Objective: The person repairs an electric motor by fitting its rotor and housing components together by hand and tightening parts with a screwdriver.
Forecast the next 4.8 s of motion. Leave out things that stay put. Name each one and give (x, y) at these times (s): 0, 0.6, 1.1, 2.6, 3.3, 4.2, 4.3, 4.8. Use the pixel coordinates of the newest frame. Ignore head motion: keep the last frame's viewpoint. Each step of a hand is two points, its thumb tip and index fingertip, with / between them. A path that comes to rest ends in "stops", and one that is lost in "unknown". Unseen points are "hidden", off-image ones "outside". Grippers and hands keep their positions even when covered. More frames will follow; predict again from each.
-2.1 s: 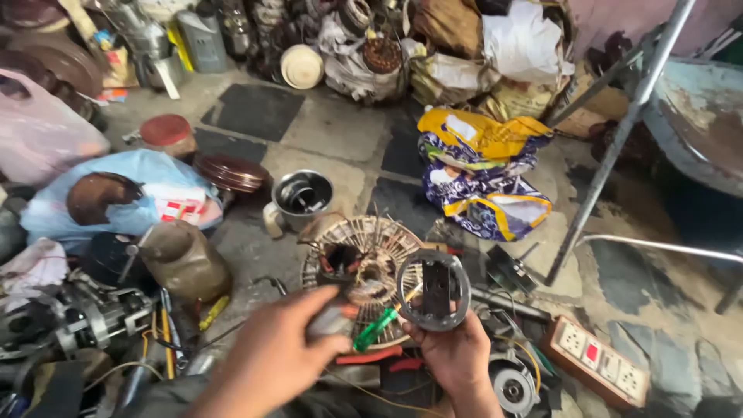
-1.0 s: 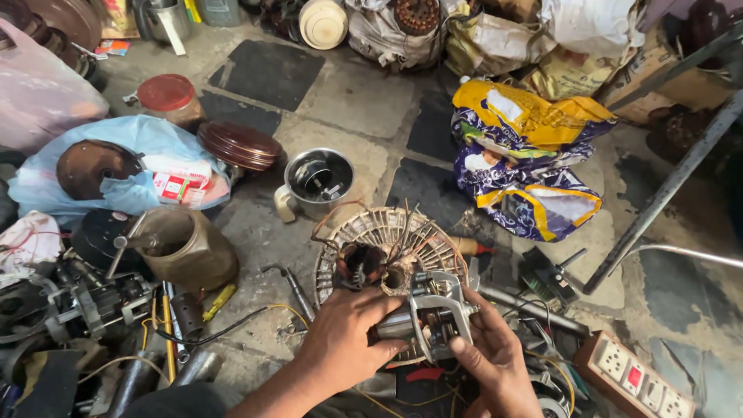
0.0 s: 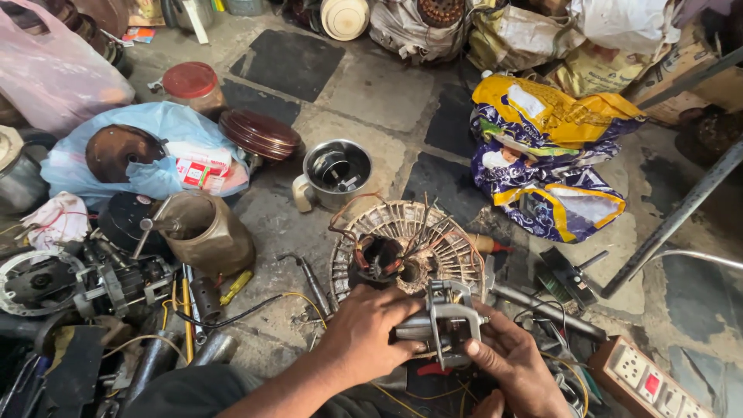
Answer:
motor rotor with white fan and shaft: (413, 326) (414, 326) (412, 327) (438, 318) (444, 309) stops
round metal motor end bracket: (450, 322) (450, 325) (448, 325) (477, 324) (488, 314) stops
left hand: (418, 353)/(418, 303) (416, 355)/(417, 305) (414, 356)/(418, 305) (426, 329)/(415, 280) (413, 317)/(411, 273) stops
right hand: (471, 344)/(469, 305) (467, 341)/(464, 310) (465, 343)/(464, 309) (494, 336)/(470, 305) (504, 329)/(481, 296) stops

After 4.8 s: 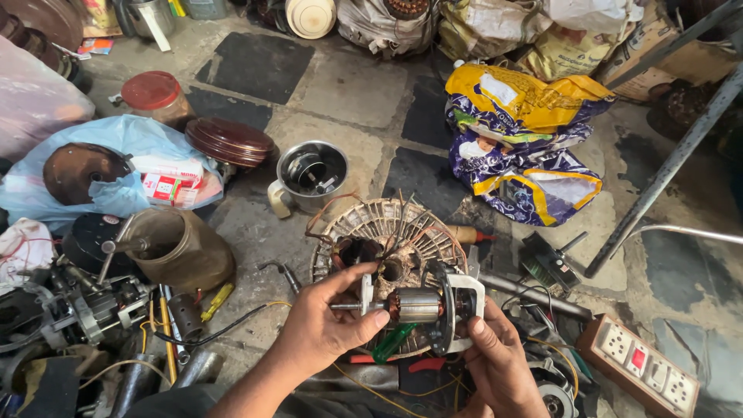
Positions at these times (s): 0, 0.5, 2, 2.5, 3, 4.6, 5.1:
motor rotor with white fan and shaft: (416, 305) (419, 306) (327, 219) (427, 294) hidden hidden hidden
round metal motor end bracket: (457, 309) (461, 310) (453, 288) (434, 290) (416, 293) stops
left hand: (383, 316)/(378, 270) (386, 321)/(382, 271) (271, 235)/(307, 235) (394, 345)/(381, 280) outside/(377, 389) outside outside
right hand: (477, 320)/(456, 290) (483, 323)/(464, 291) (456, 295)/(482, 280) unknown

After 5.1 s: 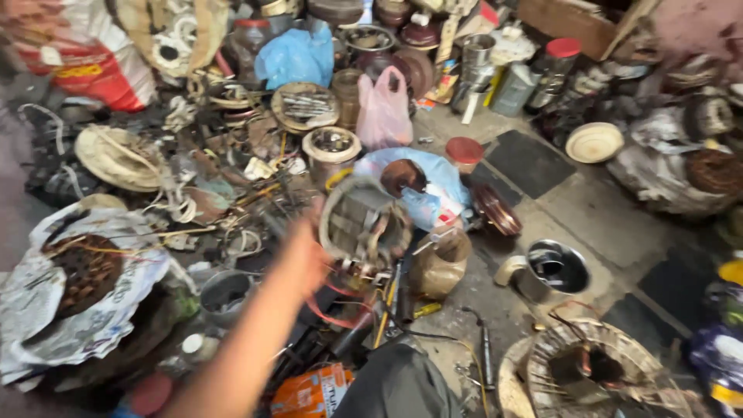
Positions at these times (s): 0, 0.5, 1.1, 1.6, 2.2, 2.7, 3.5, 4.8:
motor stator with red and yellow wires: (363, 226) (549, 331) (582, 374) (584, 391) (584, 406) (591, 415) (584, 402) (585, 400)
left hand: (332, 209)/(342, 198) (502, 290)/(533, 292) (534, 317)/(557, 332) (551, 335)/(569, 345) (547, 332)/(547, 361) (553, 337)/(557, 368) (548, 339)/(563, 353) (549, 336)/(569, 353)

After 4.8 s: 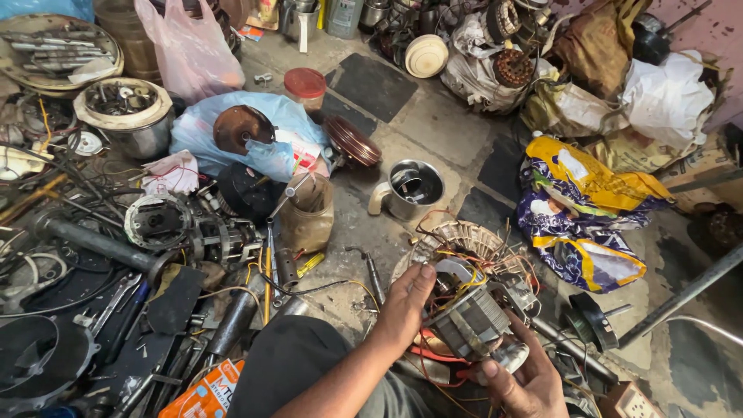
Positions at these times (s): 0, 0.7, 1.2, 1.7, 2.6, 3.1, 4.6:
motor rotor with white fan and shaft: (500, 354) (493, 349) (489, 320) (490, 310) (487, 327) (548, 349) (485, 268)
motor stator with red and yellow wires: (468, 319) (461, 312) (448, 291) (446, 286) (449, 300) (492, 326) (447, 289)
left hand: (429, 267)/(448, 274) (422, 267)/(446, 277) (401, 259)/(432, 260) (399, 260)/(435, 265) (423, 281)/(458, 282) (452, 293)/(470, 292) (417, 286)/(443, 308)
right hand: (490, 364)/(505, 319) (488, 369)/(523, 306) (521, 347)/(524, 339) (530, 322)/(534, 327) (440, 369)/(486, 323) (486, 364)/(501, 327) (566, 406)/(586, 376)

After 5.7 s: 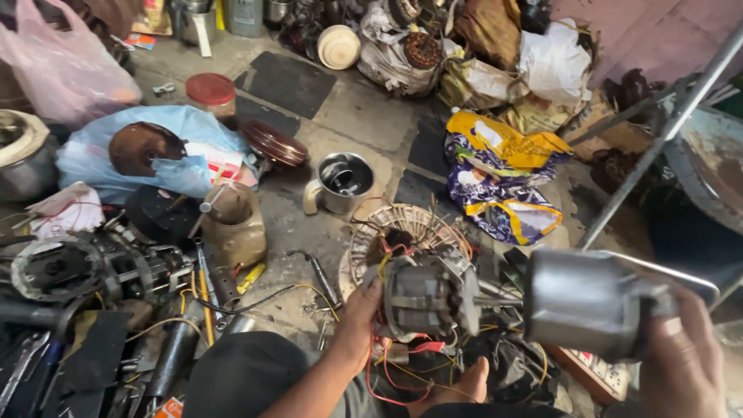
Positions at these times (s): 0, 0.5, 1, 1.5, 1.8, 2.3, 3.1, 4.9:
motor rotor with white fan and shaft: (467, 300) (484, 301) (502, 303) (457, 291) (378, 243) (313, 250) (305, 256) (391, 251)
motor stator with red and yellow wires: (416, 300) (401, 303) (399, 303) (378, 300) (325, 271) (291, 275) (297, 284) (343, 273)
grey cylindrical motor housing: (586, 304) (477, 310) (466, 313) (443, 310) (392, 253) (324, 225) (321, 230) (400, 248)
left hand: (373, 279)/(396, 292) (375, 280)/(403, 291) (378, 275)/(407, 284) (363, 282)/(390, 279) (320, 270)/(347, 258) (270, 255)/(298, 248) (266, 261)/(304, 249) (325, 268)/(349, 280)
right hand: (657, 327)/(655, 295) (527, 340)/(546, 275) (516, 352)/(536, 279) (481, 365)/(505, 269) (517, 248)/(537, 201) (482, 305)/(505, 278) (561, 356)/(585, 344) (617, 414)/(640, 373)

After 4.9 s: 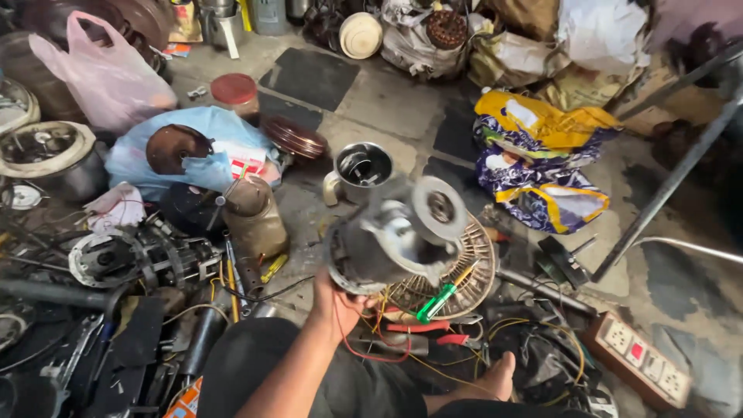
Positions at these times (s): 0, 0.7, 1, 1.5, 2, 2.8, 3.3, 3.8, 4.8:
motor stator with red and yellow wires: (352, 258) (392, 280) (401, 286) (397, 282) (390, 289) (384, 294) (386, 295) (386, 298) (383, 291)
grey cylindrical motor housing: (403, 232) (460, 288) (469, 296) (461, 300) (443, 306) (438, 311) (440, 310) (441, 310) (431, 309)
left hand: (335, 253)/(358, 265) (362, 260)/(383, 268) (365, 264)/(386, 258) (366, 264)/(387, 257) (370, 264)/(396, 255) (372, 271)/(394, 263) (375, 272)/(393, 266) (372, 273)/(393, 265) (367, 266)/(394, 257)
right hand: (653, 415)/(684, 371) (495, 330)/(519, 254) (505, 337)/(520, 267) (499, 346)/(520, 273) (479, 354)/(507, 278) (477, 362)/(494, 291) (473, 350)/(493, 280) (483, 360)/(498, 285) (456, 347)/(476, 291)

